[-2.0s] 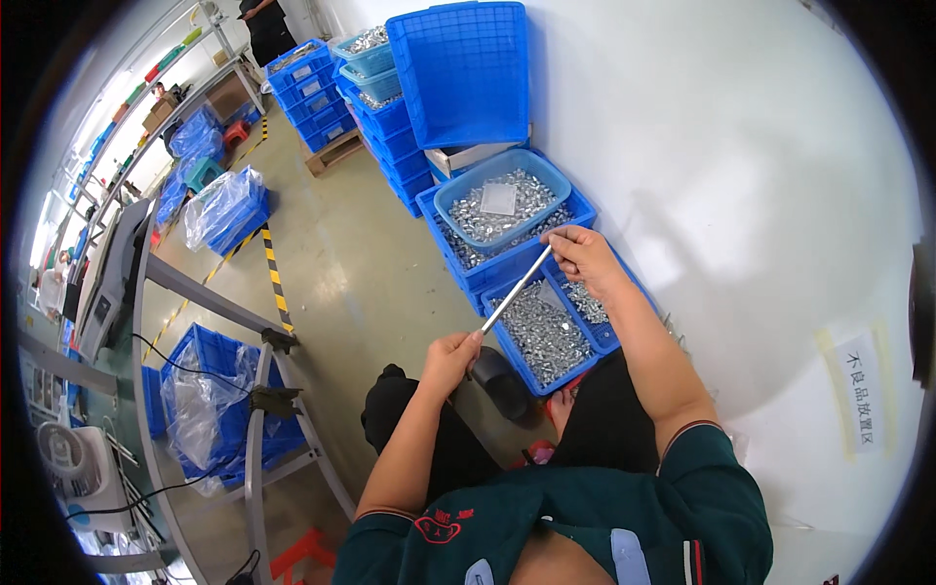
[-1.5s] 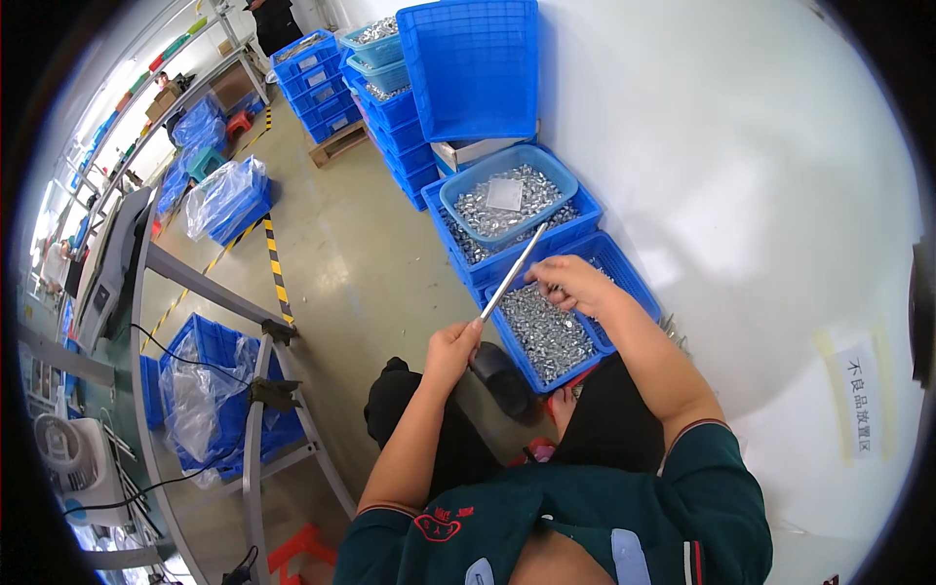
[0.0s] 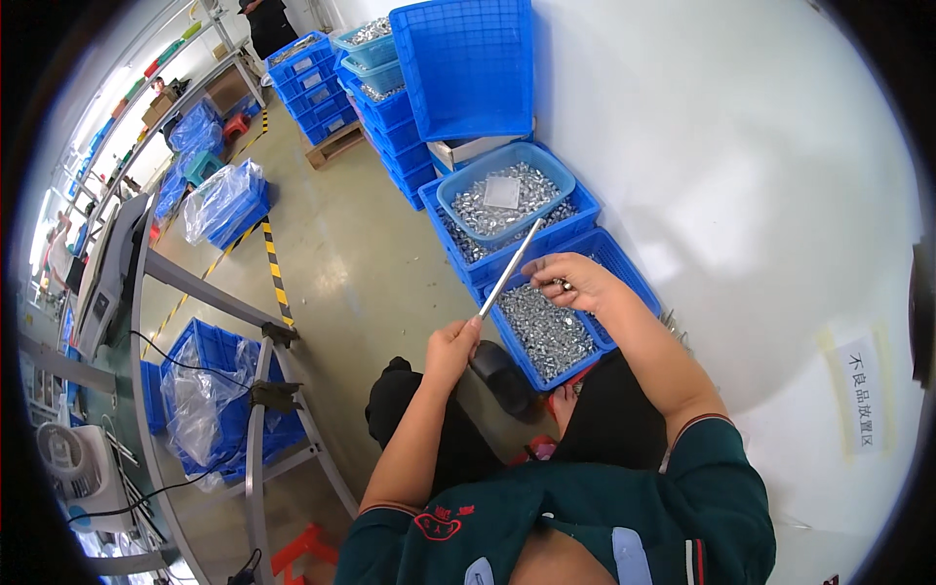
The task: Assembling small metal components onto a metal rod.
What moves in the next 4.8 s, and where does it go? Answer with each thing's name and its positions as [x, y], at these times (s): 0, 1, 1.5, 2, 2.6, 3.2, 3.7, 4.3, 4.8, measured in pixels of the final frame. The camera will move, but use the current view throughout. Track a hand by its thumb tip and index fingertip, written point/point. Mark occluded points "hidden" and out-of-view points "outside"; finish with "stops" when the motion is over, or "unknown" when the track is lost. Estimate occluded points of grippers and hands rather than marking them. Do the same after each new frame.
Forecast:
thin metal rod: [510, 269] [517, 290] [507, 273] [525, 287] [518, 283] [503, 277] [503, 278] [516, 277] [521, 285]
handful of small metal rings: [562, 284] [568, 262] [565, 279] [576, 250] [568, 255] [558, 288] [568, 274] [666, 335] [614, 263]
right hand: [535, 271]/[530, 272] [546, 240]/[550, 250] [544, 266]/[532, 263] [571, 219]/[563, 240] [558, 224]/[549, 239] [536, 273]/[526, 275] [551, 242]/[539, 262] [658, 320]/[651, 324] [607, 243]/[599, 246]

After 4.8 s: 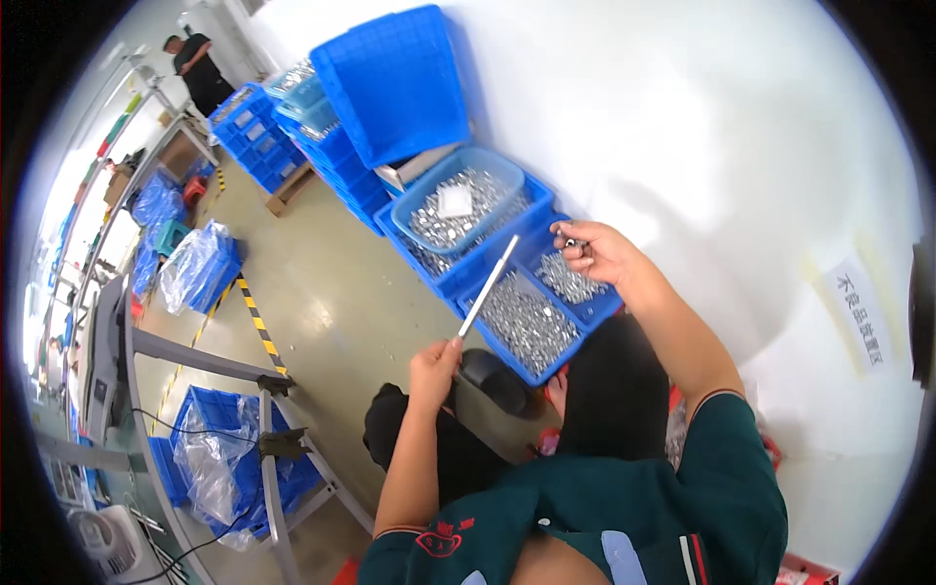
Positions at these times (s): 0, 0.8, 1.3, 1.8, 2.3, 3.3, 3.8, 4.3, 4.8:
handful of small metal rings: [575, 244] [538, 251] [525, 258] [528, 258] [530, 254] [530, 257] [531, 248] [529, 253] hidden
right hand: [564, 226]/[556, 231] [520, 228]/[513, 240] [508, 235]/[500, 252] [513, 239]/[509, 249] [512, 228]/[507, 244] [514, 243]/[508, 248] [519, 225]/[511, 238] [506, 238]/[512, 248] [499, 295]/[503, 297]

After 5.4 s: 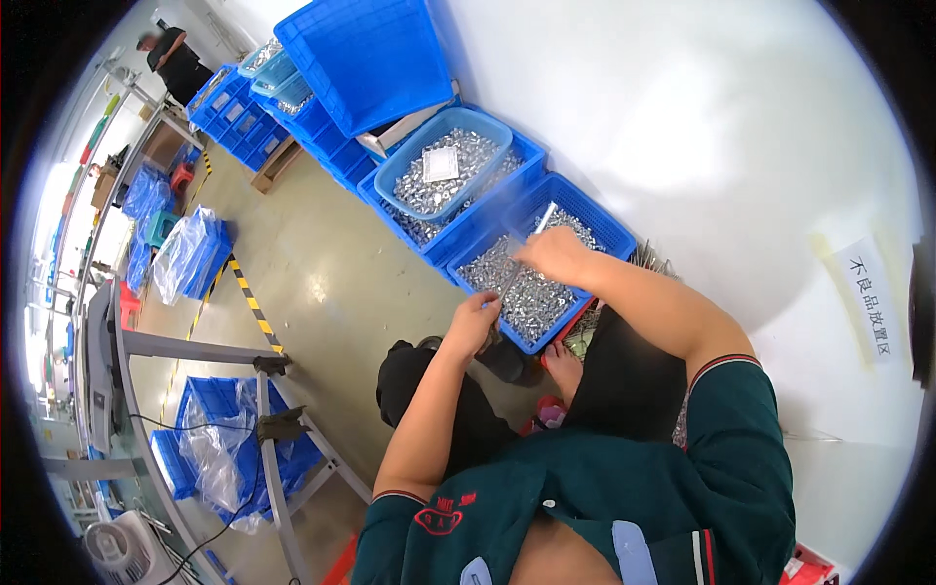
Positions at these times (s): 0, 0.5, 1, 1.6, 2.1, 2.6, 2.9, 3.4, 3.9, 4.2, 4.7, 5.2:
thin metal rod: [522, 259] [498, 270] [484, 265] [468, 258] [456, 253] [473, 261] [461, 258] [456, 252] [477, 255] [469, 257] stops
handful of small metal rings: hidden [565, 223] [528, 215] [502, 245] [501, 229] [516, 214] [500, 238] [501, 221] [509, 197] [505, 199] [501, 192] hidden
left hand: [495, 303]/[497, 300] [469, 316]/[470, 310] [451, 325]/[458, 315] [444, 318]/[453, 329] [436, 315]/[446, 327] [444, 322]/[452, 334] [439, 318]/[448, 329] [435, 316]/[445, 328] [446, 321]/[453, 332] stops
right hand: [533, 261]/[528, 261] [551, 218]/[546, 215] [512, 189]/[512, 208] [469, 233]/[480, 238] [491, 212]/[487, 225] [498, 189]/[496, 209] [481, 206]/[470, 234] [494, 210]/[487, 208] [507, 181]/[500, 179] [498, 189]/[491, 186] [498, 184]/[488, 181] [487, 194]/[474, 196]

